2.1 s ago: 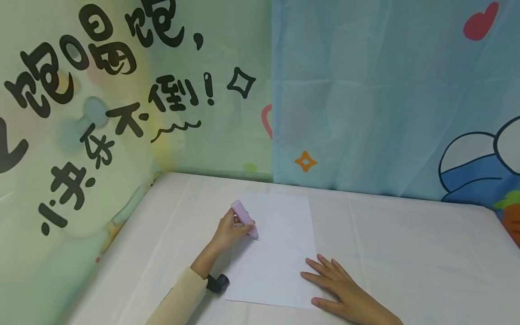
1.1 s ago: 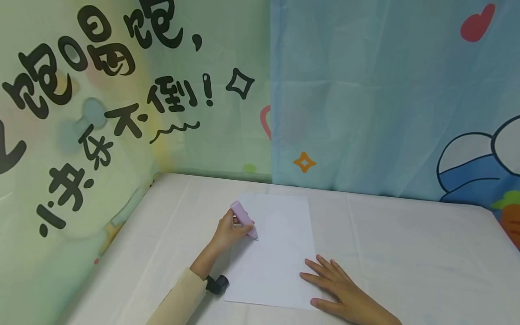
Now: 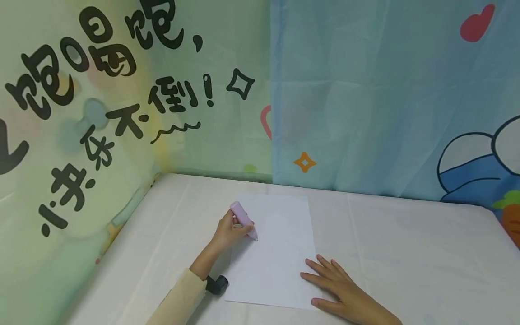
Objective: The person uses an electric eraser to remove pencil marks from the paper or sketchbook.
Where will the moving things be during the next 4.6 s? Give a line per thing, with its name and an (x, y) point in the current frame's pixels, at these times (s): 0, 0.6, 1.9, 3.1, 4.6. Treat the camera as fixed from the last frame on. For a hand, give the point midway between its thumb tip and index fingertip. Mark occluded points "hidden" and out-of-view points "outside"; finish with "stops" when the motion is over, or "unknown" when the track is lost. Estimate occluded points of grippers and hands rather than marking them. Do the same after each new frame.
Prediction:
purple electric eraser: (245, 220) (245, 220) (251, 220) (248, 220) (255, 220)

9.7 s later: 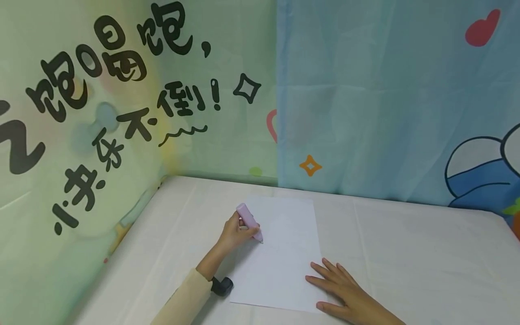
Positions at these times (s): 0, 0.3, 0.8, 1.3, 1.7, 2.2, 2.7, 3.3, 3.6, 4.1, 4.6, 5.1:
purple electric eraser: (250, 222) (248, 221) (245, 221) (241, 221) (238, 221) (235, 220) (233, 219) (240, 220) (245, 221) (251, 221) (252, 221) (246, 222)
left hand: (272, 220) (270, 219) (267, 219) (263, 219) (260, 219) (258, 218) (256, 217) (262, 218) (267, 218) (273, 219) (273, 219) (267, 219)

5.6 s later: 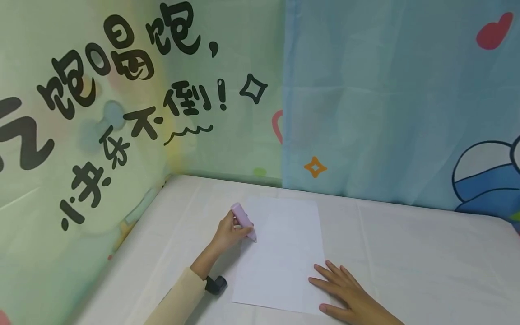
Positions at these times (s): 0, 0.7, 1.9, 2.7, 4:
purple electric eraser: (244, 221) (237, 220) (251, 221) (259, 222) (229, 234)
left hand: (266, 218) (260, 217) (273, 219) (280, 220) (252, 229)

